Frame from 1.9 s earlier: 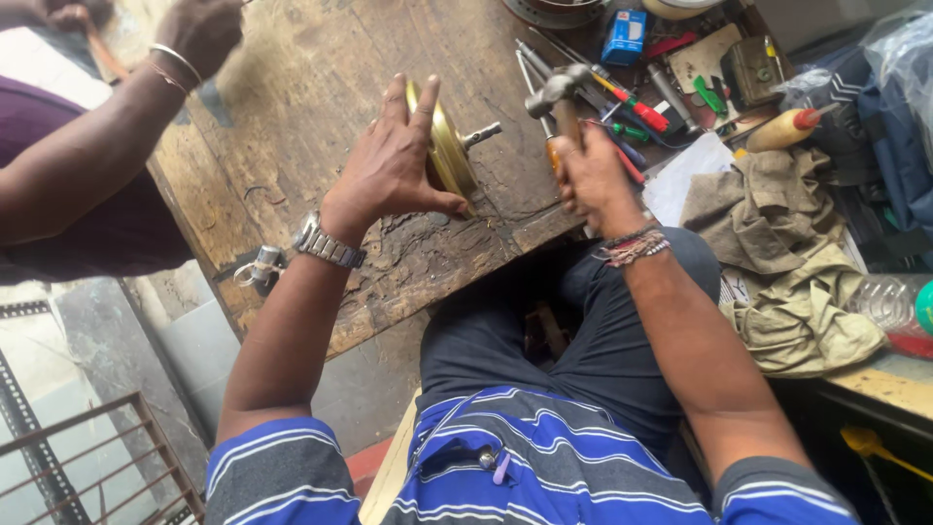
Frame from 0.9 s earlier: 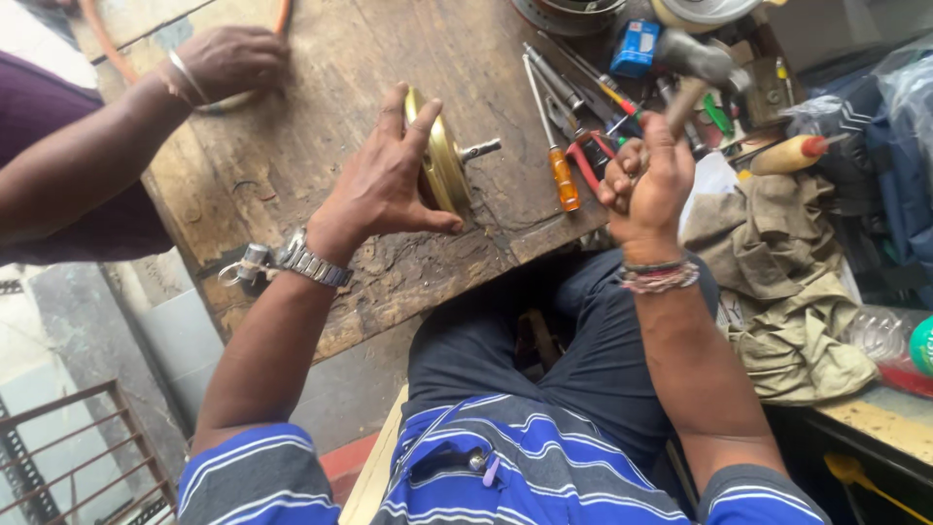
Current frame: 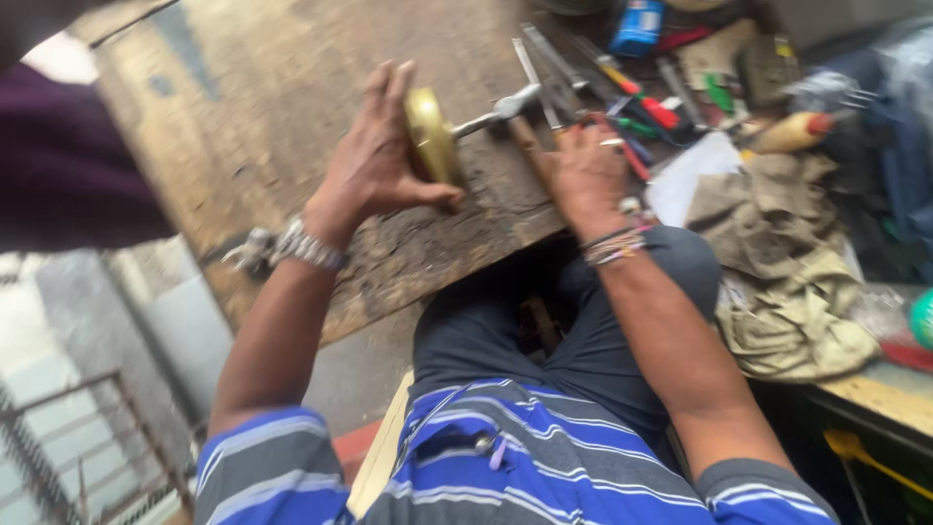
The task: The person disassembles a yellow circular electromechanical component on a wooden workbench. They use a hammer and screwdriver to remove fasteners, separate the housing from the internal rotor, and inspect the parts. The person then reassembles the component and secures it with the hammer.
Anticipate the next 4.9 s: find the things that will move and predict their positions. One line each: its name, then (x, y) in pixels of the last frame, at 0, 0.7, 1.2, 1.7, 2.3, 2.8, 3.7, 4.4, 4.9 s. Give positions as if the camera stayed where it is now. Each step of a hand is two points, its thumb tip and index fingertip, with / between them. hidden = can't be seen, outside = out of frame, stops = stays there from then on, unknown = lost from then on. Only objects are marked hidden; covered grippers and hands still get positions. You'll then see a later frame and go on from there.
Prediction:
hammer with wooden handle: (526, 136) (527, 136) (527, 136) (527, 136) (527, 136) (527, 136) (595, 98) (684, 73) (652, 91)
yellow motor cover with shaft and copper stator: (434, 144) (452, 183) (464, 145) (450, 138) (456, 136) (450, 141) (449, 141) (441, 149) (442, 146)
dark red motor housing half with pink rotor ring: (414, 155) (425, 178) (448, 161) (430, 150) (437, 150) (431, 158) (433, 158) (422, 169) (420, 168)
left hand: (458, 210)/(404, 66) (455, 198)/(402, 130) (485, 199)/(442, 88) (474, 195)/(416, 78) (477, 193)/(422, 72) (476, 205)/(414, 75) (473, 205)/(420, 71) (463, 220)/(417, 89) (461, 218)/(408, 86)
right hand: (546, 155)/(567, 137) (473, 192)/(483, 149) (494, 149)/(490, 127) unknown

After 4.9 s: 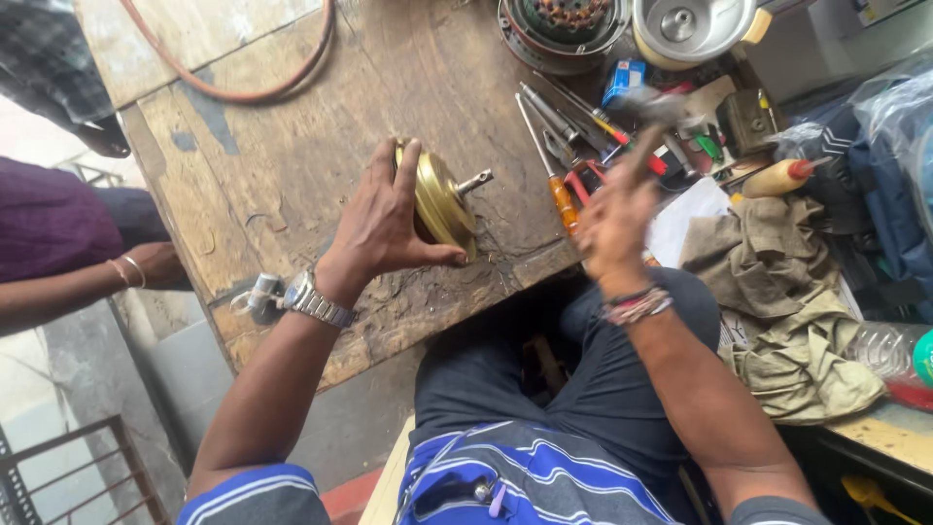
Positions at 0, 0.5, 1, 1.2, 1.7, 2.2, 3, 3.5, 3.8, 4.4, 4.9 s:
hammer with wooden handle: (641, 146) (516, 188) (533, 179) (533, 179) (533, 179) (524, 173) (557, 183) (535, 195) (544, 189) (516, 180) (533, 186)
yellow motor cover with shaft and copper stator: (443, 198) (444, 204) (450, 193) (455, 196) (461, 183) (448, 207) (445, 205) (435, 214) (432, 215) (420, 211) (427, 220)
dark red motor housing half with pink rotor ring: (423, 219) (432, 214) (440, 209) (443, 207) (450, 202) (428, 222) (427, 221) (416, 231) (411, 229) (403, 225) hidden
left hand: (462, 266)/(411, 143) (467, 269)/(420, 139) (488, 232)/(414, 115) (483, 241)/(418, 124) (481, 260)/(457, 158) (460, 269)/(414, 128) (461, 266)/(414, 127) (449, 275)/(409, 143) (448, 278)/(400, 147) (446, 252)/(367, 148) (443, 267)/(369, 212)
right hand: (597, 180)/(588, 170) (531, 211)/(521, 172) (479, 263)/(497, 186) (470, 276)/(487, 187) (487, 238)/(487, 190) (534, 184)/(513, 155) (581, 184)/(555, 191) (551, 196)/(537, 215) (550, 201)/(536, 200) (520, 217)/(525, 181) (486, 255)/(490, 210)

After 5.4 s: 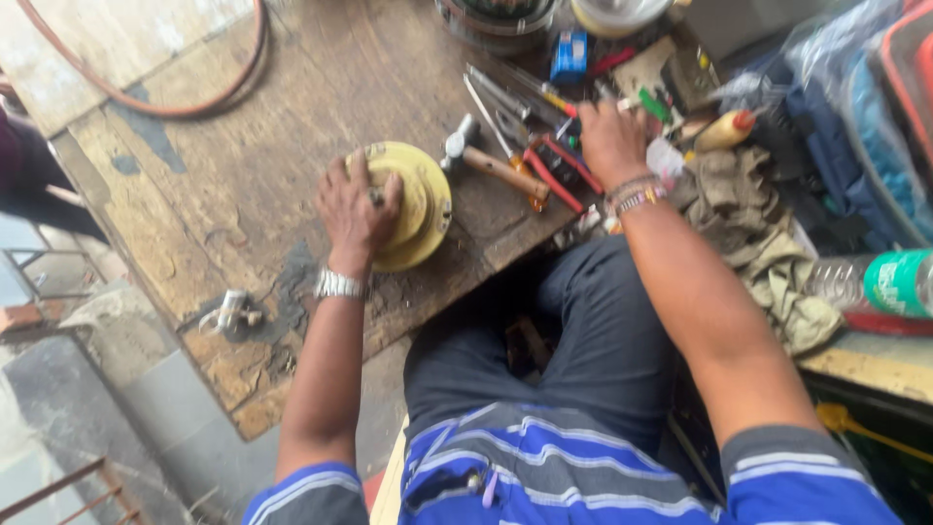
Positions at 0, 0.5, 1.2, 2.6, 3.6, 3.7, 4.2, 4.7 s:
yellow motor cover with shaft and copper stator: (399, 204) (405, 187) (409, 178) (400, 191) stops
long screwdriver with red and yellow handle: (574, 111) (551, 184) (535, 300) (559, 255) (555, 227) (551, 207) (544, 194) (549, 192)
left hand: (396, 178)/(361, 151) (399, 158)/(379, 138) (399, 144)/(386, 132) (397, 160)/(385, 134) (401, 166)/(389, 139) (405, 171)/(393, 139) (404, 168)/(391, 138) (417, 179)/(394, 133)
right hand: (574, 127)/(579, 104) (557, 208)/(565, 178) (544, 313)/(535, 292) (567, 277)/(565, 248) (581, 244)/(558, 219) (586, 214)/(553, 202) (552, 206)/(537, 197) (548, 195)/(527, 189)

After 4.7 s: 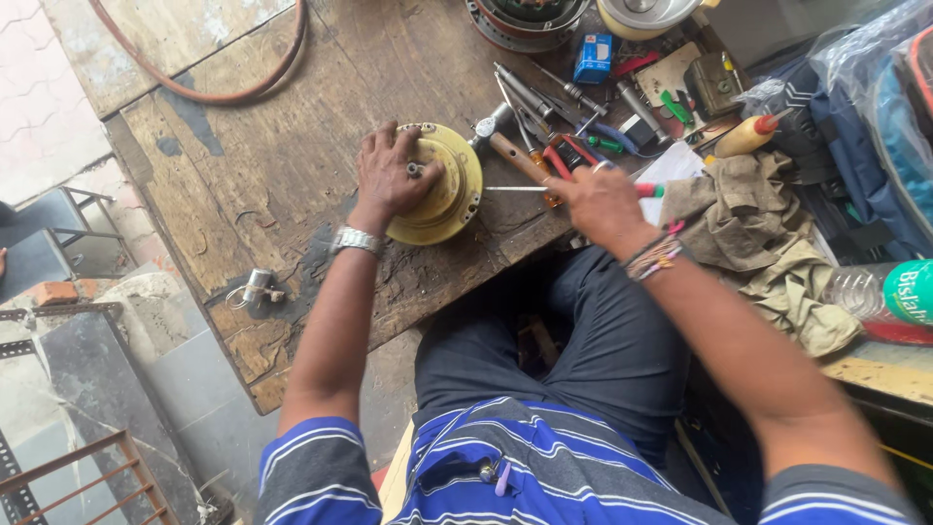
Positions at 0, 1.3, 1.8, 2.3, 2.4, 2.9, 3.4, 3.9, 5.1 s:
long screwdriver with red and yellow handle: (569, 190) (561, 206) (562, 216) (560, 205) (564, 201) (566, 181) (566, 177) (565, 182) (551, 199)
small green-handled screwdriver: hidden hidden hidden (300, 21) (282, 159) (350, 248) (378, 249) (436, 250) (384, 231)
left hand: (440, 172)/(420, 128) (492, 1)/outside unknown
right hand: (568, 194)/(547, 187) (554, 215)/(547, 201) (559, 229)/(556, 216) (555, 216)/(559, 203) (554, 211)/(558, 196) (558, 189)/(555, 179) (561, 184)/(552, 172) (558, 188)/(547, 173) (538, 206)/(530, 195)

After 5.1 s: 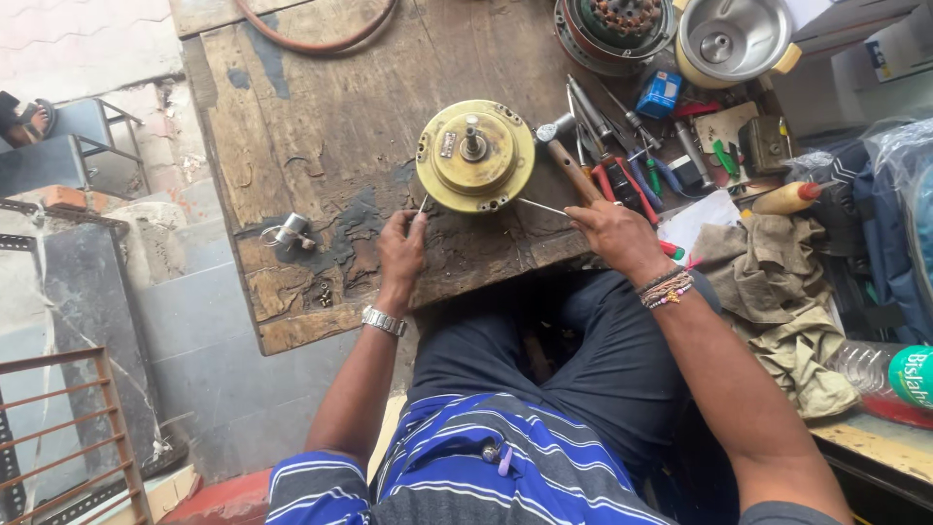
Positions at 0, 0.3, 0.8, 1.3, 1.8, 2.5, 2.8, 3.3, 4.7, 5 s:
yellow motor cover with shaft and copper stator: (474, 155) (474, 155) (501, 171) (512, 186) (503, 189) (503, 186) (509, 183) stops
long screwdriver with red and yellow handle: (588, 220) (576, 232) (604, 244) (628, 250) (598, 262) (589, 267) (608, 260) (617, 260) (645, 227) (659, 208)
small green-handled screwdriver: (420, 213) (401, 202) (426, 218) (435, 228) (444, 254) (437, 235) (447, 240) (458, 236) (429, 192) (437, 187)
left hand: (425, 216)/(422, 216) (407, 201)/(405, 196) (433, 216)/(431, 210) (435, 227)/(436, 220) (443, 259)/(443, 253) (441, 236)/(442, 231) (450, 242)/(448, 234) (463, 237)/(459, 232) (432, 195)/(436, 192) (433, 190)/(436, 191)
right hand: (573, 224)/(568, 212) (566, 240)/(561, 226) (593, 242)/(590, 230) (610, 252)/(610, 257) (583, 263)/(583, 254) (574, 267)/(563, 253) (581, 262)/(574, 253) (612, 259)/(610, 254) (618, 216)/(622, 216) (614, 208)/(620, 203)

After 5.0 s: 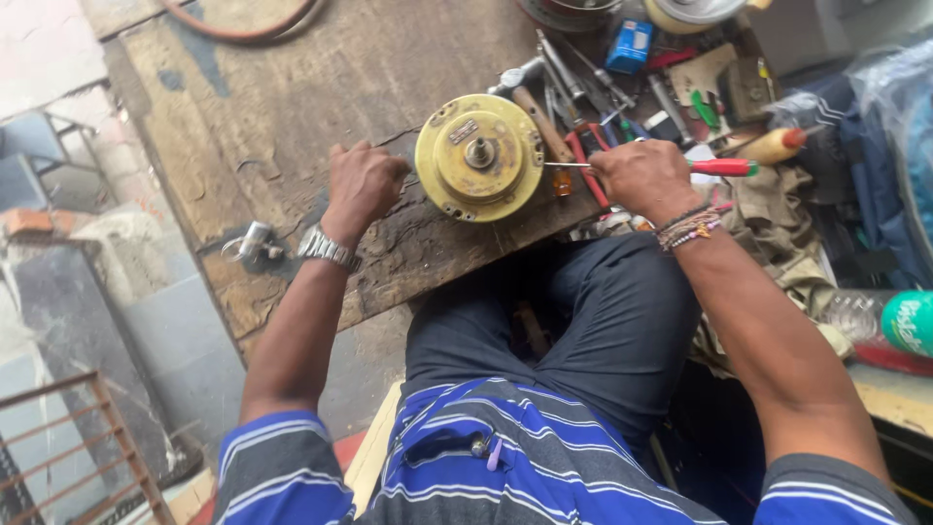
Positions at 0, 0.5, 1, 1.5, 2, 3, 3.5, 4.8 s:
yellow motor cover with shaft and copper stator: (480, 156) (478, 157) (478, 157) (477, 157) (481, 157) (472, 159) (472, 159) (587, 102)
long screwdriver with red and yellow handle: (639, 166) (622, 163) (638, 151) (640, 175) (638, 143) (589, 107) (620, 134) (620, 134)
small green-handled screwdriver: (404, 171) (405, 186) (402, 170) (399, 155) (459, 157) (582, 160) (663, 95) (688, 94)
left hand: (400, 175)/(404, 175) (408, 187)/(407, 185) (411, 176)/(409, 184) (400, 154)/(395, 164) (409, 184)/(397, 189) (565, 122)/(563, 121) (554, 166)/(547, 142) (435, 193)/(420, 174)
right hand: (592, 173)/(597, 166) (582, 165)/(588, 165) (584, 155)/(591, 157) (587, 185)/(592, 178) (577, 144)/(588, 151) (584, 85)/(587, 59) (655, 98)/(660, 73) (643, 80)/(599, 68)

